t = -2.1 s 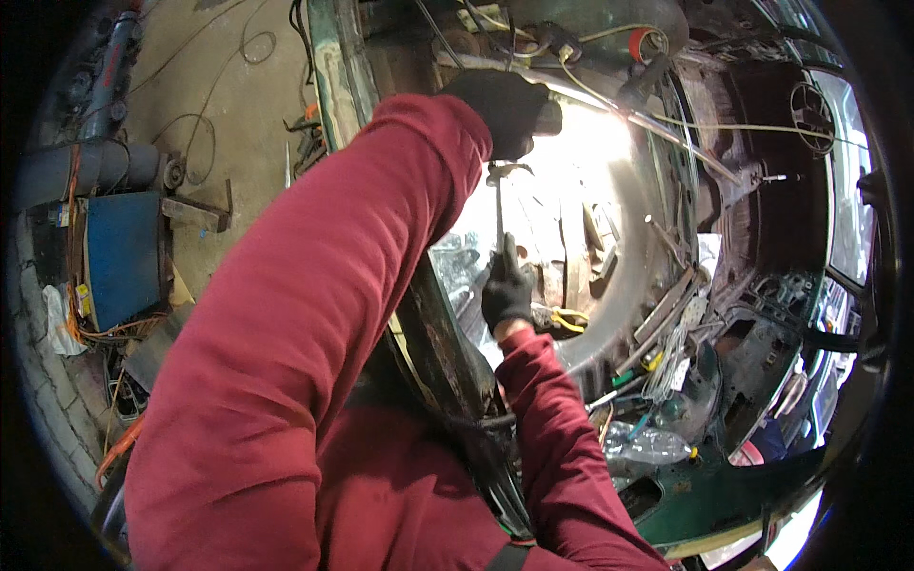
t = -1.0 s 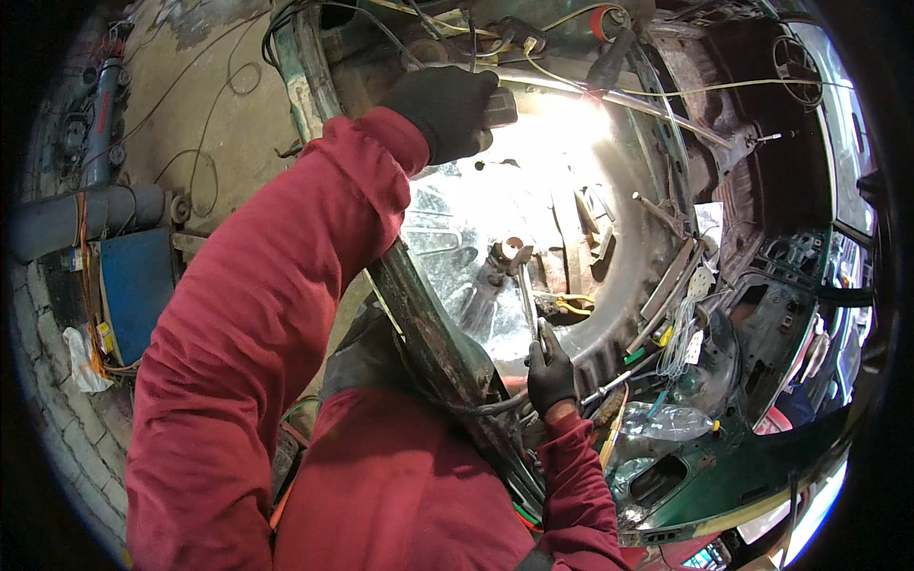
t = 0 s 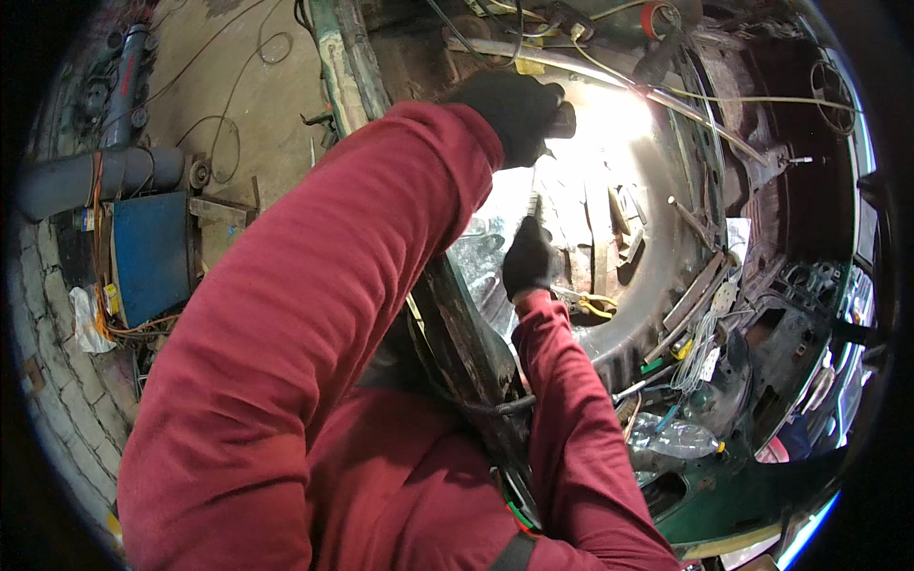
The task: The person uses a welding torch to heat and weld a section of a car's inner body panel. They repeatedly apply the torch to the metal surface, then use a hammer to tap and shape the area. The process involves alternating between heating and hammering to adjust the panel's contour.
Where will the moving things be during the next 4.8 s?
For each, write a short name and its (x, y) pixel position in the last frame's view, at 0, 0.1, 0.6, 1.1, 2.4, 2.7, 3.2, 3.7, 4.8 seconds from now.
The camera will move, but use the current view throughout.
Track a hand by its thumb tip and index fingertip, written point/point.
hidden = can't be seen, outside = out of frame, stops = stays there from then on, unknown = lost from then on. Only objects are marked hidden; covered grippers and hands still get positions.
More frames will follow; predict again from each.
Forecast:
slim body hammer with long metal handle: (537, 204) (508, 199) (546, 177) (553, 258) (622, 374) (626, 388) (622, 382) stops
heavy club hammer with steel handle: (561, 121) (552, 124) (564, 119) (555, 117) (562, 146) (566, 156) (520, 143) (514, 141) (534, 172)
left hand: (536, 140)/(537, 110) (532, 139)/(533, 109) (536, 137)/(545, 114) (532, 136)/(535, 108) (541, 163)/(544, 124) (544, 167)/(548, 137) (510, 148)/(525, 103) (504, 144)/(520, 122) (526, 163)/(543, 141)
right hand: (517, 222)/(529, 198) (510, 224)/(518, 200) (520, 220)/(533, 194) (556, 297)/(565, 271) (603, 402)/(613, 395) (615, 402)/(627, 397) (603, 401)/(621, 394) (574, 458)/(591, 454) (559, 458)/(577, 453)

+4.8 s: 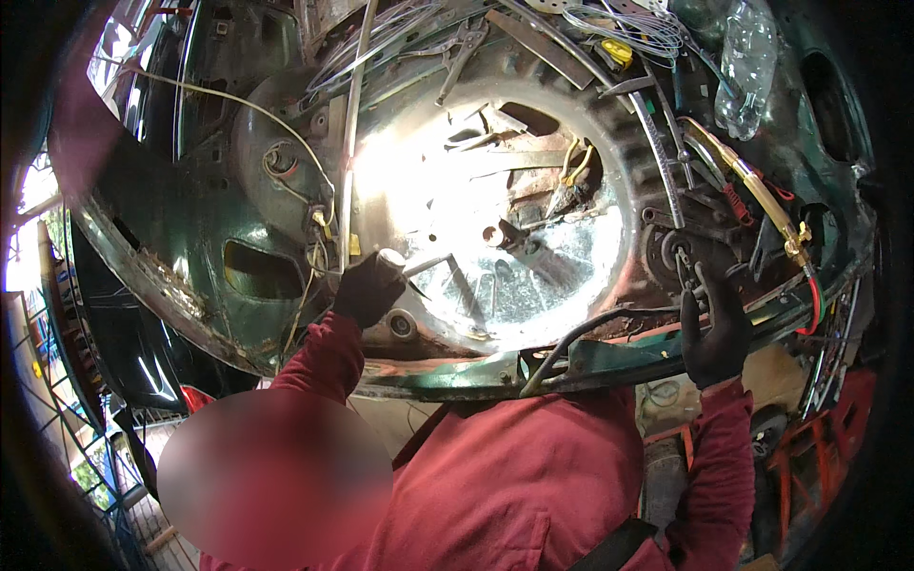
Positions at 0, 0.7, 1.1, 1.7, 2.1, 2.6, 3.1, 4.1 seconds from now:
heavy club hammer with steel handle: (414, 266) (421, 271) (419, 261) (409, 274) (414, 270) (423, 257) (430, 252) (425, 287)
left hand: (403, 278)/(391, 258) (417, 283)/(416, 278) (423, 278)/(422, 274) (393, 301)/(384, 288) (395, 305)/(391, 286) (407, 297)/(398, 278) (418, 301)/(409, 281) (418, 295)/(395, 259)
right hand: (695, 294)/(704, 265) (685, 286)/(698, 255) (682, 287)/(694, 254) (692, 300)/(702, 265) (693, 303)/(701, 268) (693, 307)/(698, 271) (691, 306)/(698, 271) (706, 387)/(714, 367)

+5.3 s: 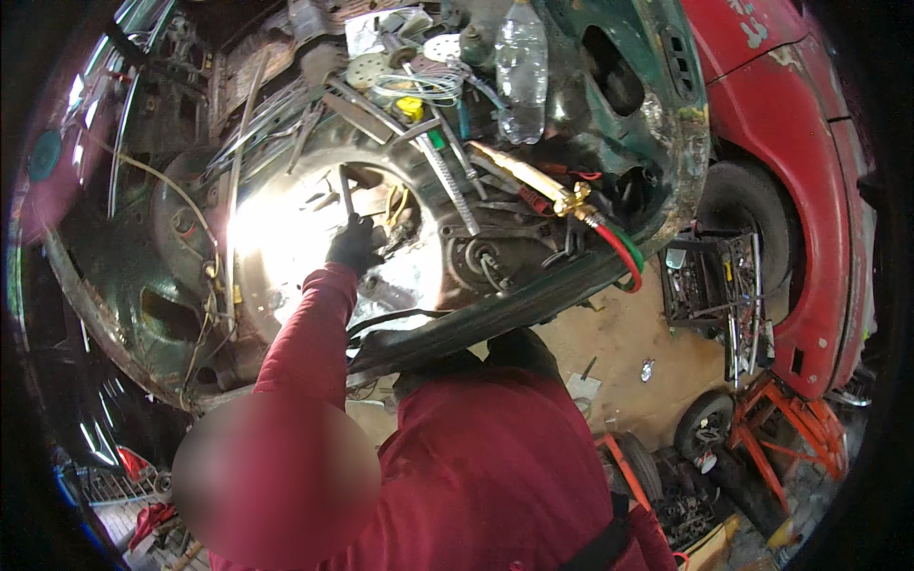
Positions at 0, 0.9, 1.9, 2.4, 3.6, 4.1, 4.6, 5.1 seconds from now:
heavy club hammer with steel handle: (348, 210) (370, 224) stops
brass welding torch: (537, 180) (537, 180) (537, 180) (537, 180) (549, 173) (563, 181) (559, 179) (566, 183)
left hand: (377, 255)/(373, 230) outside outside (308, 563)/(310, 530) (470, 159)/(470, 155) (480, 135)/(463, 135) (489, 138)/(474, 137) (493, 123)/(485, 125)

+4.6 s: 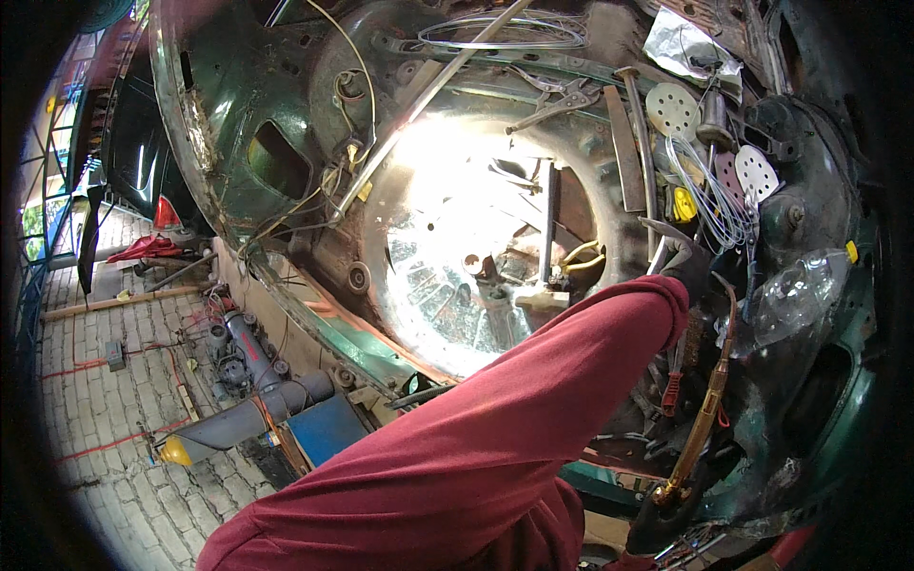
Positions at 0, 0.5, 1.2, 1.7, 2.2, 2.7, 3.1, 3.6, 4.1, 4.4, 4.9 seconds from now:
brass welding torch: (706, 414) (705, 420) (722, 419) (642, 514) (510, 489) (517, 504) (541, 505) (516, 511) (512, 510) (508, 501) (506, 492)
green lighter: hidden hidden (565, 389) (493, 408) (527, 471) (538, 428) (429, 325) (395, 369) (384, 364) (381, 367) (410, 396)
left hand: (706, 293)/(697, 273) (724, 300)/(716, 286) (570, 381)/(582, 370) (515, 426)/(529, 412) (549, 515)/(558, 484) (560, 458)/(578, 420) (450, 334)/(466, 316) (410, 348)/(428, 333) (378, 315)/(415, 324) (377, 316)/(408, 332) (408, 343)/(441, 369)
right hand: (661, 493)/(702, 475) (661, 494)/(701, 478) (682, 481)/(727, 466) outside/(689, 550) (524, 568)/(574, 540) (533, 557)/(548, 556) (552, 567)/(567, 562) outside/(547, 563) (536, 570)/(544, 556) (542, 568)/(543, 553) (521, 558)/(541, 539)

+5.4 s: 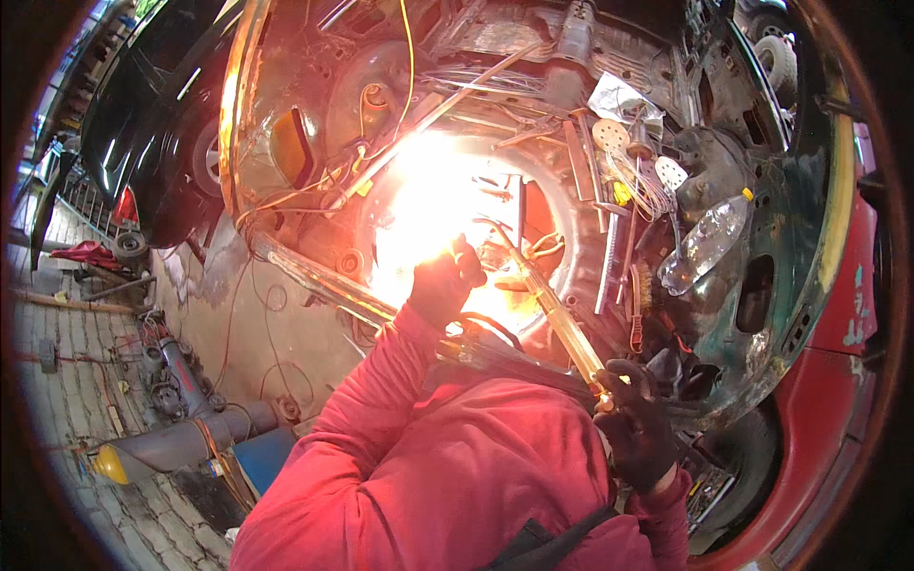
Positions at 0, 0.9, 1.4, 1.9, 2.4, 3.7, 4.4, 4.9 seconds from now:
brass welding torch: (568, 328) (565, 289) (567, 276) (604, 149) (500, 165) (489, 249) (491, 256) (493, 256)
green lighter: (460, 253) (563, 320) (529, 300) (444, 300) (373, 300) stops
left hand: (465, 249)/(479, 259) (586, 331)/(582, 328) (555, 312)/(550, 300) (395, 274)/(396, 270) (384, 284)/(386, 277) (392, 284)/(397, 268) (387, 287)/(395, 268) (383, 284)/(390, 272)
right hand: (592, 423)/(603, 372) (612, 384)/(616, 349) (611, 340)/(610, 327) (654, 175)/(650, 171) (524, 165)/(534, 165) (520, 258)/(526, 253) (523, 270)/(530, 259) (522, 268)/(526, 261)

